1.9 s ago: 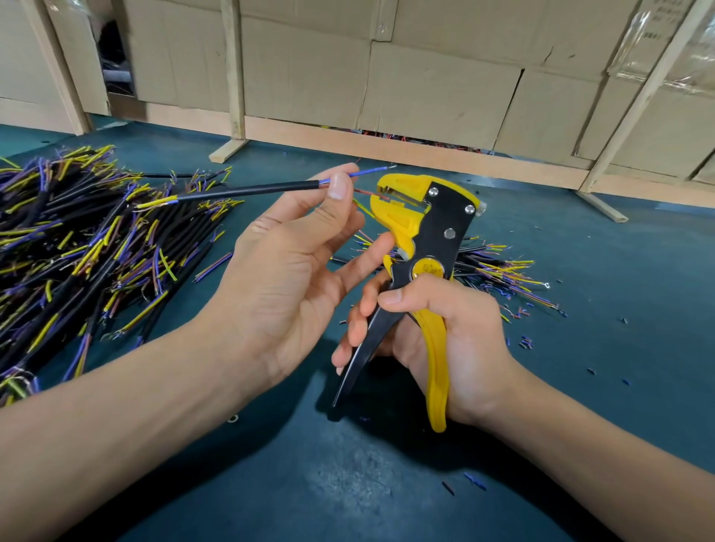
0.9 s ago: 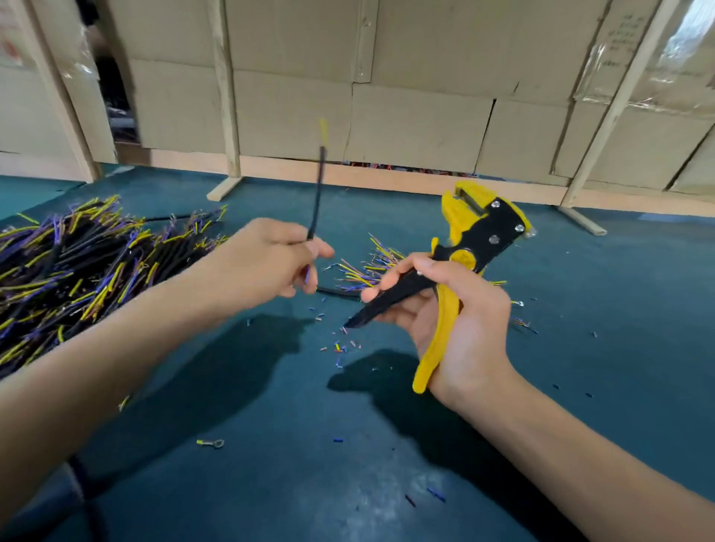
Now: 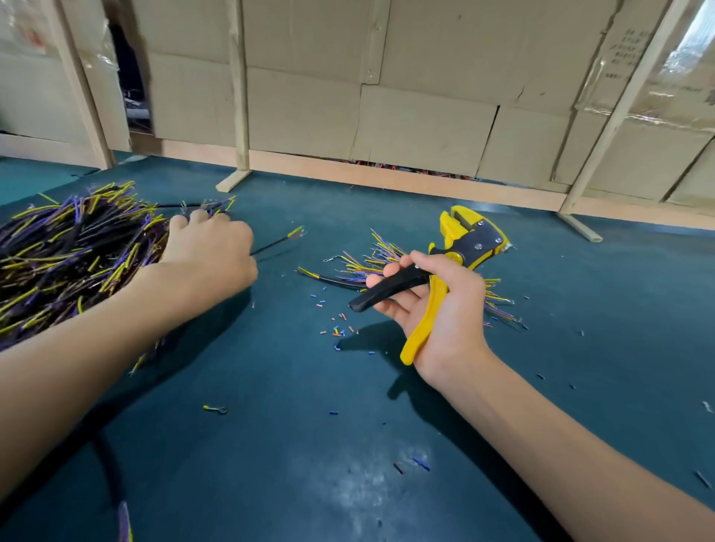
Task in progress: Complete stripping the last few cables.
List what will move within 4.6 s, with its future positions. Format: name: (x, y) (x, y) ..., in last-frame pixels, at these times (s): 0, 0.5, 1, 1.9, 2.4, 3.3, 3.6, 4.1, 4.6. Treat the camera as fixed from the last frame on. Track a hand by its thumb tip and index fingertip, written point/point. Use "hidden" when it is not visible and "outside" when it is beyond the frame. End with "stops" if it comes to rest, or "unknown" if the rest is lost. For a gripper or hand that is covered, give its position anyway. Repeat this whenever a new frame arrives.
yellow and black wire stripper: (451, 259) (453, 249) (407, 264) (415, 265) (424, 261) (378, 285) (364, 294) (421, 265) (412, 261)
short black three-core cable: (257, 251) (327, 214) (305, 212) (293, 242) (299, 244) (252, 191) (253, 179) (299, 207) (314, 280)
left hand: (237, 254)/(233, 251) (315, 242)/(318, 237) (315, 233)/(320, 226) (329, 236)/(343, 240) (343, 285)/(355, 261) (305, 220)/(300, 227) (310, 212)/(299, 222) (345, 263)/(345, 269) (343, 268)/(334, 272)
right hand: (408, 258)/(400, 267) (400, 257)/(396, 261) (344, 294)/(350, 289) (352, 294)/(365, 285) (362, 281)/(376, 279) (323, 310)/(326, 315) (309, 323)/(314, 330) (357, 280)/(363, 276) (357, 293)/(369, 277)

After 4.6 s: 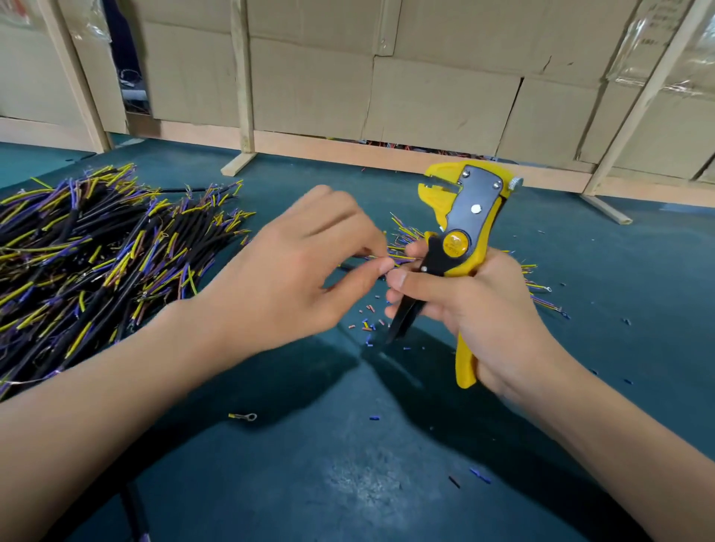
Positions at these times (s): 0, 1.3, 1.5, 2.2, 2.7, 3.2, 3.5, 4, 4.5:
yellow and black wire stripper: (455, 245) (431, 272) (433, 274) stops
short black three-core cable: (346, 267) (352, 216) (357, 215) (365, 211) (368, 210) (305, 240) (306, 241) (294, 225) (301, 230)
left hand: (380, 254)/(369, 258) (339, 210)/(337, 209) (343, 209)/(341, 205) (343, 207)/(346, 201) (343, 201)/(351, 201) (342, 197)/(347, 196) (343, 195)/(348, 194) (333, 200)/(339, 193) (344, 201)/(350, 194)
right hand: (392, 281)/(404, 264) (378, 306)/(379, 302) (378, 307)/(379, 303) (375, 317)/(380, 318) (377, 314)/(381, 323) (379, 317)/(380, 326) (385, 320)/(385, 335) (386, 309)/(378, 321) (385, 311)/(381, 322)

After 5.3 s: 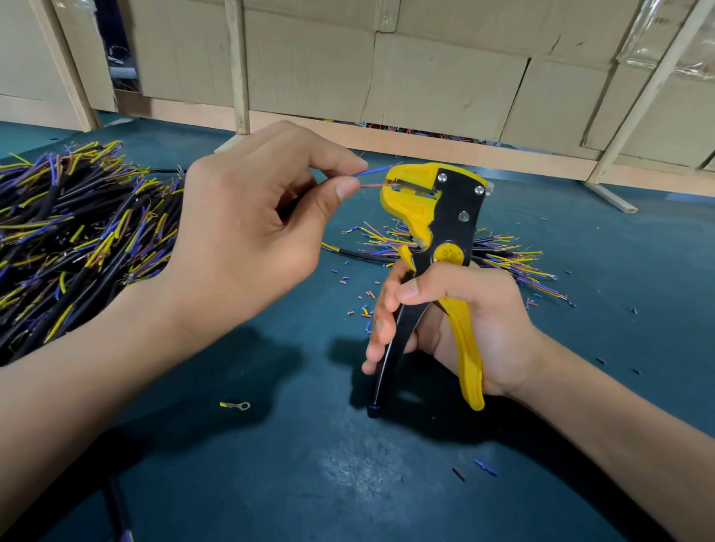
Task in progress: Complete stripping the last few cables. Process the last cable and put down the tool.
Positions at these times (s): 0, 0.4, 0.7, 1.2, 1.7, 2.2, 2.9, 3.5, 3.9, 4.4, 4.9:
yellow and black wire stripper: (448, 256) (447, 256) (447, 256) (450, 252) (451, 254) (446, 255) (492, 224) (458, 230) (466, 227) (476, 222) (509, 214)
short black three-core cable: hidden hidden hidden hidden hidden hidden (320, 158) (365, 170) (365, 168) (367, 168) (342, 186)
left hand: (343, 166)/(346, 165) (349, 169)/(353, 155) (352, 168)/(356, 134) (346, 174)/(347, 138) (380, 214)/(388, 207) (279, 233)/(227, 204) (306, 162)/(312, 155) (373, 192)/(382, 171) (376, 179)/(380, 164) (393, 195)/(381, 164) (402, 240)/(418, 229)
right hand: (395, 301)/(388, 312) (393, 303)/(386, 314) (393, 302)/(386, 313) (407, 305)/(402, 321) (393, 290)/(385, 299) (384, 290)/(382, 302) (420, 236)/(416, 248) (390, 257)/(390, 256) (389, 263)/(388, 251) (390, 262)/(401, 242) (429, 228)/(436, 221)

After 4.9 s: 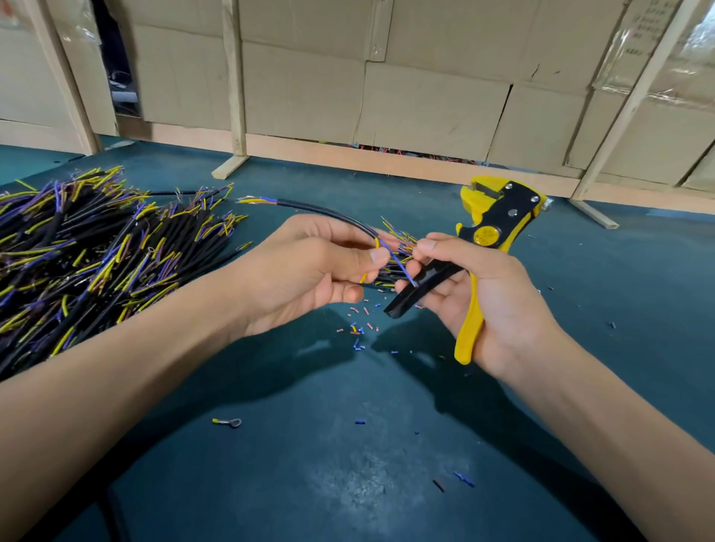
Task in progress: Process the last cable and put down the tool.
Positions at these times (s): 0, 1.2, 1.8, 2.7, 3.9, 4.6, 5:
yellow and black wire stripper: (485, 237) (430, 277) (431, 283) (447, 268) (497, 230) (503, 230) (503, 222)
short black three-core cable: (330, 212) (293, 184) (286, 202) (270, 188) (310, 227) (319, 207) (313, 198)
left hand: (386, 263)/(401, 252) (363, 191)/(382, 199) (362, 195)/(387, 212) (337, 173)/(349, 181) (390, 216)/(406, 228) (410, 244)/(398, 283) (366, 173)/(363, 203)
right hand: (412, 249)/(418, 244) (363, 297)/(366, 298) (362, 288)/(369, 295) (376, 272)/(376, 289) (418, 236)/(425, 233) (435, 227)/(449, 224) (432, 230)/(444, 220)

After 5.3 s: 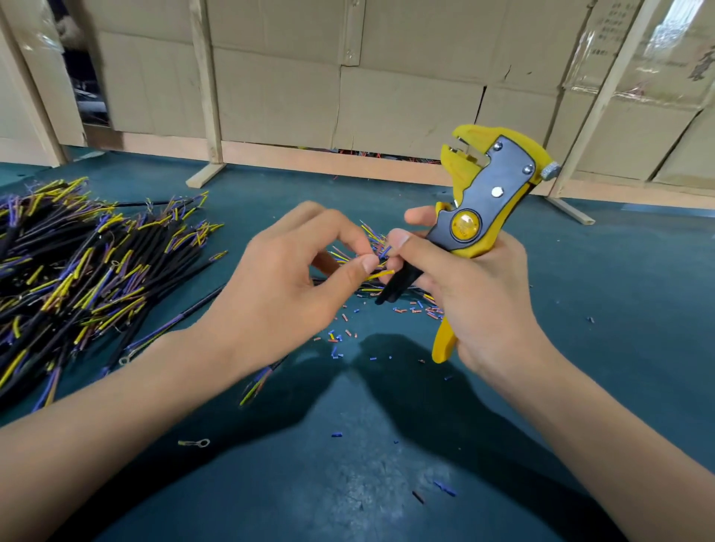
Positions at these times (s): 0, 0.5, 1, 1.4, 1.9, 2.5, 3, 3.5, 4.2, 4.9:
yellow and black wire stripper: (465, 226) (469, 225) (442, 236) (393, 243) (391, 260) (395, 263) (396, 263) (398, 264) (408, 257) (484, 220)
short black three-core cable: (313, 279) (327, 286) (303, 258) (301, 228) (297, 213) (300, 209) (309, 205) (316, 205) (320, 213) hidden
left hand: (370, 262)/(366, 257) (380, 266)/(381, 264) (335, 251)/(333, 256) (295, 216)/(290, 222) (283, 202)/(284, 212) (273, 186)/(281, 201) (281, 184)/(288, 197) (290, 184)/(294, 197) (296, 188)/(296, 200) (335, 231)/(309, 199)
right hand: (396, 237)/(410, 225) (399, 236)/(411, 223) (391, 257)/(393, 261) (364, 261)/(334, 243) (355, 311)/(342, 312) (358, 316)/(345, 313) (358, 319)/(348, 316) (356, 325)/(351, 320) (361, 283)/(368, 325) (433, 236)/(433, 250)

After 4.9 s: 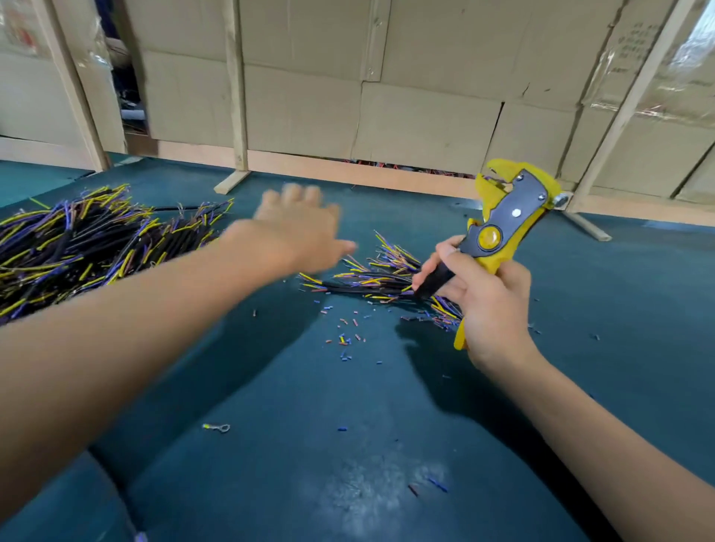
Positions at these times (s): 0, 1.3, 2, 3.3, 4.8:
yellow and black wire stripper: (489, 238) (465, 234) (412, 256) (447, 240) (406, 277)
short black three-core cable: hidden (344, 305) (322, 242) (338, 240) (287, 181)
left hand: (350, 241)/(327, 209) (363, 254)/(370, 222) (295, 204)/(295, 187) (367, 265)/(366, 283) (334, 214)/(338, 232)
right hand: (442, 250)/(440, 264) (397, 261)/(405, 260) (353, 314)/(355, 297) (384, 283)/(395, 268) (354, 317)/(351, 320)

